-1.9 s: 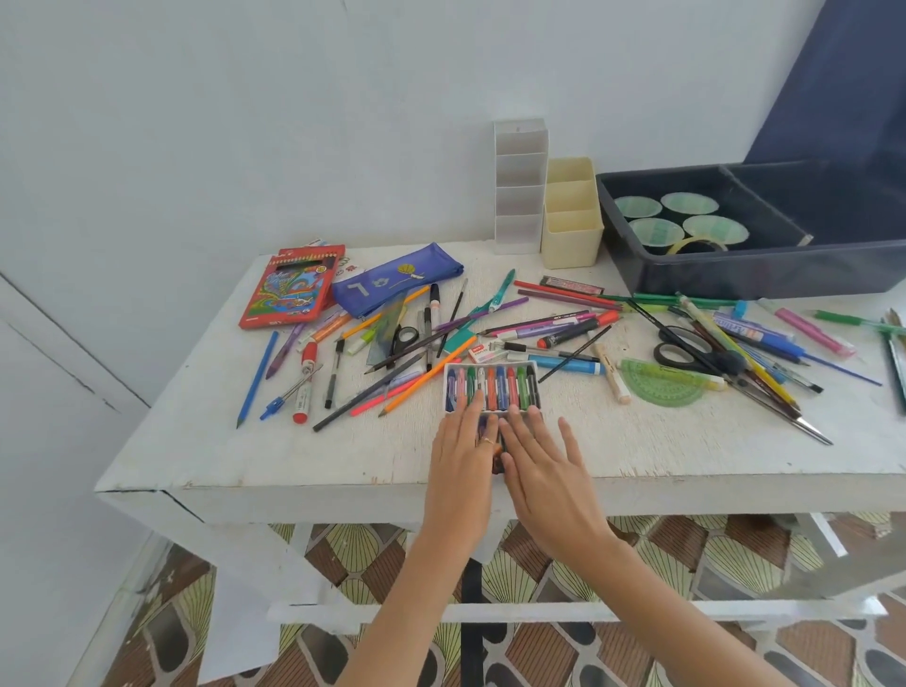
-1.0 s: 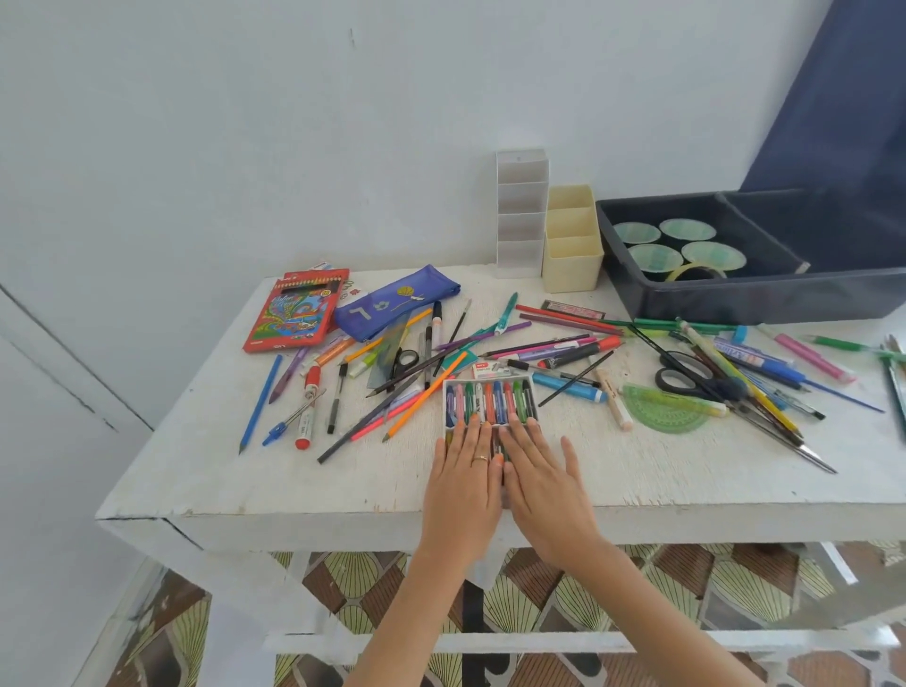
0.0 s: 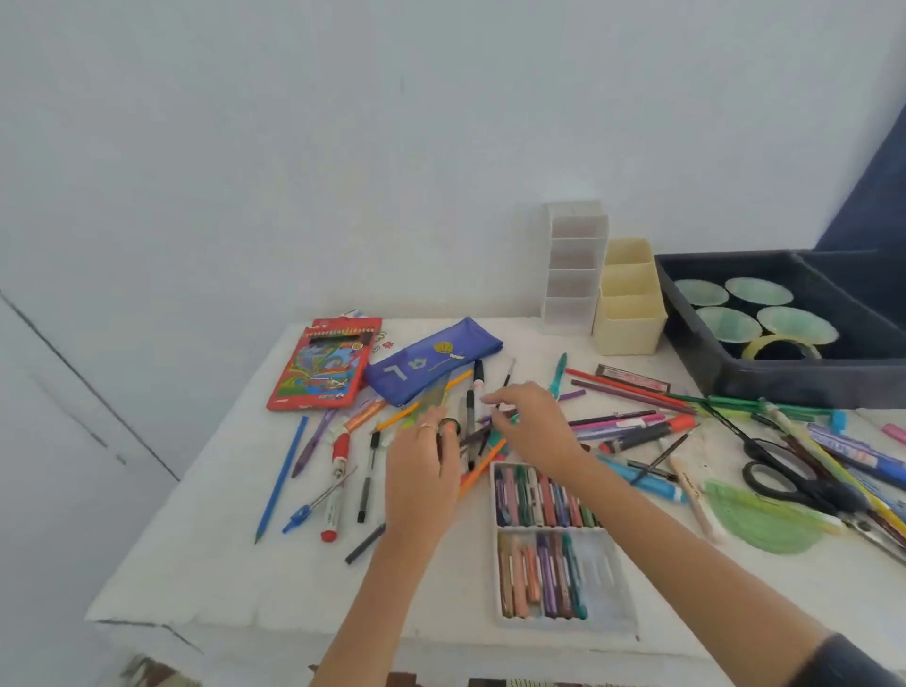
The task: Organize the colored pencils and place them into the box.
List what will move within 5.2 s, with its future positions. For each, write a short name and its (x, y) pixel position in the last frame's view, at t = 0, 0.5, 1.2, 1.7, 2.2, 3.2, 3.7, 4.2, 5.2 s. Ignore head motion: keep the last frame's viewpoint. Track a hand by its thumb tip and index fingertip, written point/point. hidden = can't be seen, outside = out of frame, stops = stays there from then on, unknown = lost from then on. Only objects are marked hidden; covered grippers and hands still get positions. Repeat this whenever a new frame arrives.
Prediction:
yellow crayon: hidden hidden hidden hidden (437, 399) (559, 515) (591, 569) (589, 571) (585, 574)
gray crayon: hidden hidden hidden (480, 398) (472, 400) (604, 509) (629, 556) (610, 562) hidden
left hand: (449, 420)/(448, 406) (405, 430)/(408, 420) (433, 419)/(439, 410) (443, 399)/(428, 381) (429, 369)/(424, 361) (566, 520)/(567, 509) (606, 570)/(590, 557) (581, 557)/(586, 538) (582, 565)/(581, 536)
right hand: (492, 409)/(482, 400) (462, 407)/(471, 397) (458, 381)/(459, 387) (478, 381)/(483, 384) (481, 381)/(489, 375) (595, 494)/(581, 477) (620, 547)/(612, 514) (605, 573)/(605, 530) (599, 569)/(587, 548)

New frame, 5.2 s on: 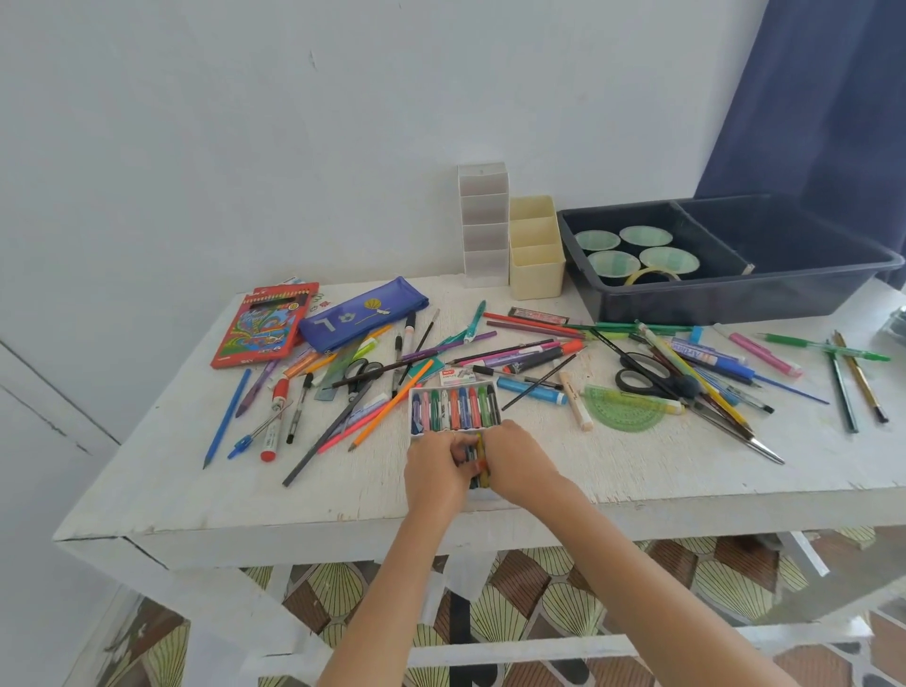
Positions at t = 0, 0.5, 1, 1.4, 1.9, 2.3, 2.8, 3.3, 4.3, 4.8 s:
blue crayon: hidden hidden hidden hidden hidden (698, 348) (540, 413) (502, 454) hidden hidden
left hand: (479, 456)/(480, 435) (477, 456)/(477, 433) (555, 384)/(565, 379) (646, 402)/(660, 400) (688, 362)/(700, 358) (652, 369)/(665, 361) (495, 403)/(504, 392) (466, 431)/(457, 399) (397, 379)/(396, 359) (271, 317)/(276, 313)
right hand: (491, 456)/(485, 445) (506, 455)/(496, 455) (582, 420)/(560, 411) (722, 424)/(703, 413) (718, 385)/(719, 394) (685, 373)/(695, 348) (535, 414)/(545, 383) (495, 457)/(497, 418) (439, 394)/(429, 385) (329, 324)/(316, 323)

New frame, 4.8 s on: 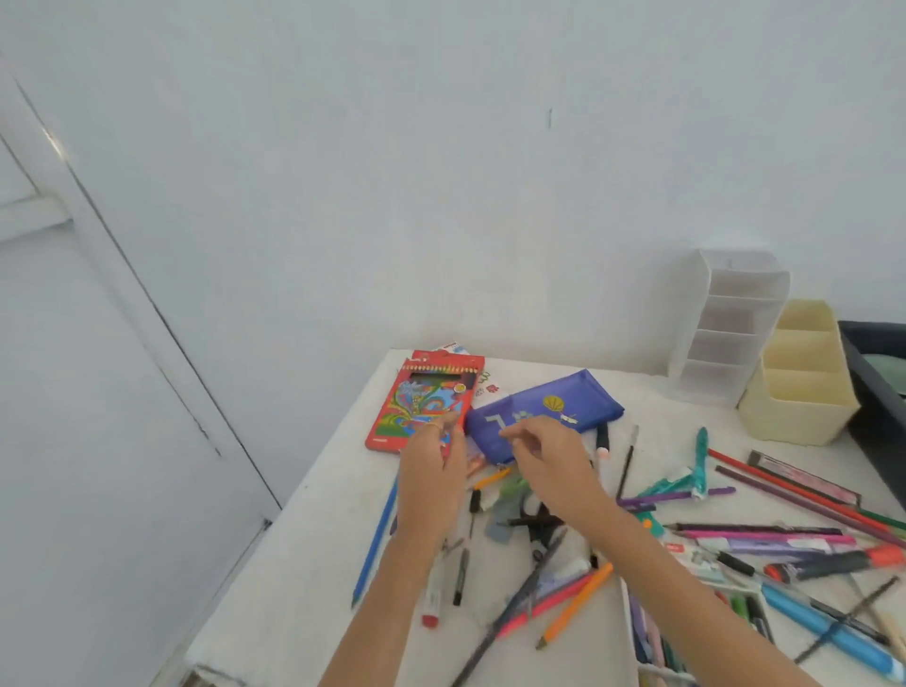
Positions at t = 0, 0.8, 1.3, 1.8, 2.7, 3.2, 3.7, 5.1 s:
white tray of oil pastels: (679, 656) (679, 656) (679, 656) (679, 656) (679, 656) (679, 656) (679, 656) (711, 674)
red colored pencil box: (426, 404) (464, 379) (573, 391) stops
white and red oil pastels box: (470, 371) (470, 371) (470, 371) (445, 384) (463, 351) (630, 512) (676, 678) outside
left hand: (456, 425)/(458, 415) (424, 370)/(422, 358) (539, 393)/(541, 373) (455, 365)/(434, 351) (440, 356)/(407, 340) (733, 574)/(671, 439) outside/(739, 559) outside/(650, 570)
right hand: (521, 443)/(502, 436) (489, 372)/(501, 362) (609, 402)/(619, 388) (487, 362)/(490, 350) (502, 356)/(526, 327) (709, 488)/(703, 447) (806, 620)/(776, 589) (775, 618)/(745, 592)

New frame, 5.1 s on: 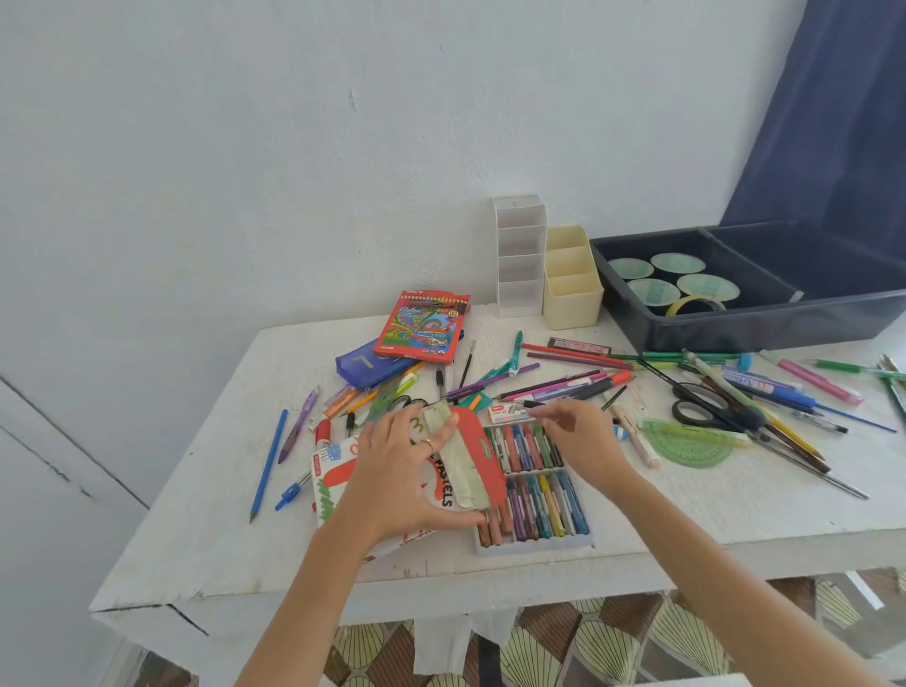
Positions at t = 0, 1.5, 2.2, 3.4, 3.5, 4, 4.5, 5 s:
white tray of oil pastels: (529, 482) (526, 468) (513, 471) (489, 471) (488, 466) hidden hidden hidden
yellow crayon: (551, 506) (498, 488) (483, 482) hidden hidden hidden hidden hidden
gray crayon: (562, 504) (499, 499) (486, 493) hidden hidden hidden hidden hidden
blue crayon: (573, 503) (501, 509) (488, 504) hidden hidden hidden hidden hidden
white and red oil pastels box: (408, 482) (344, 491) (381, 495) (403, 481) (406, 479) (463, 437) (502, 386) (501, 383)
left hand: (484, 513)/(458, 405) (403, 533)/(402, 430) (448, 535)/(445, 430) (482, 520)/(470, 424) (486, 512)/(468, 419) (534, 427)/(477, 343) (476, 365)/(460, 332) (464, 348)/(462, 334)
right hand: (545, 419)/(530, 412) (508, 517)/(453, 433) (493, 507)/(446, 432) (509, 432)/(505, 441) (506, 427)/(507, 425) (494, 416)/(493, 368) (522, 367)/(504, 329) (532, 334)/(527, 322)

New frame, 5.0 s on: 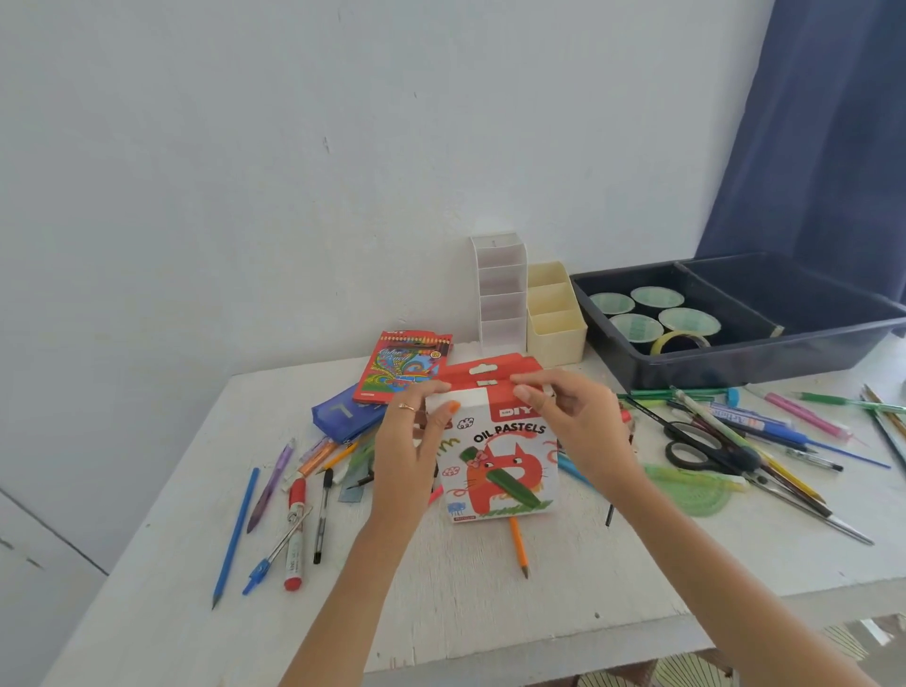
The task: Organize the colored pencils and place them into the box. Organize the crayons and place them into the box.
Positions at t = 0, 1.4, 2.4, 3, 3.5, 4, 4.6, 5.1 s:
white and red oil pastels box: (490, 443) (578, 392) outside outside outside outside outside (904, 436)
left hand: (449, 403)/(446, 386) (520, 420)/(512, 393) outside outside outside outside outside outside
right hand: (521, 388)/(515, 374) (641, 445)/(646, 417) outside outside outside outside outside outside

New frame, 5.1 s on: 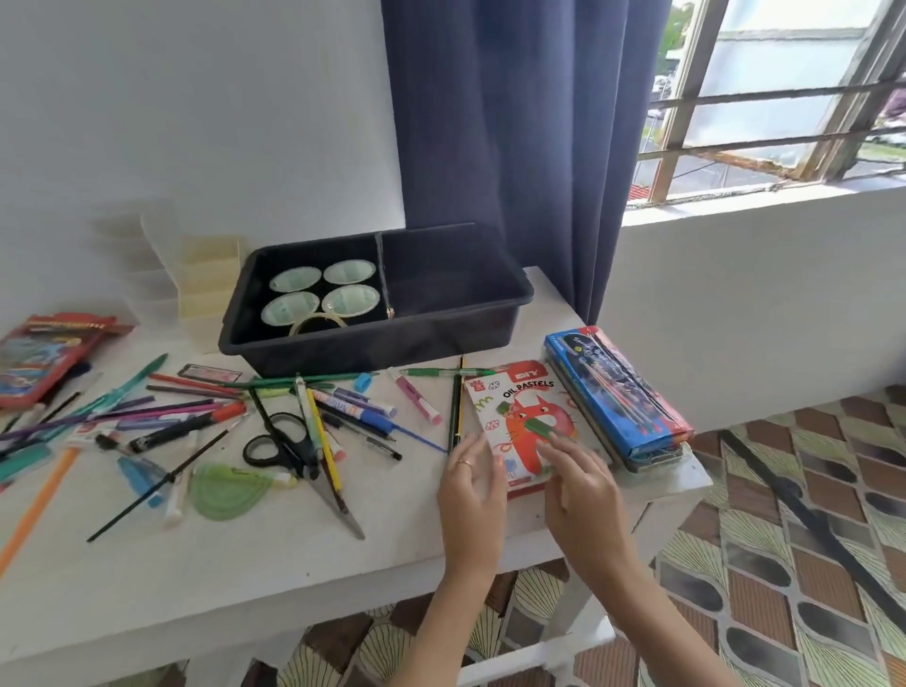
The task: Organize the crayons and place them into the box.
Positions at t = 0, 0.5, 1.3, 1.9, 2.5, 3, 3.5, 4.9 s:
red colored pencil box: (45, 357) (45, 357) (45, 357) (64, 366) (10, 368) outside outside outside
orange pencil: (37, 510) (37, 510) (37, 510) (37, 510) (37, 510) (37, 510) (37, 510) outside
left hand: (499, 453)/(486, 427) (242, 438)/(251, 417) outside outside outside outside outside outside
right hand: (551, 476)/(538, 446) (339, 451)/(311, 441) outside (57, 350)/(74, 343) outside outside outside outside

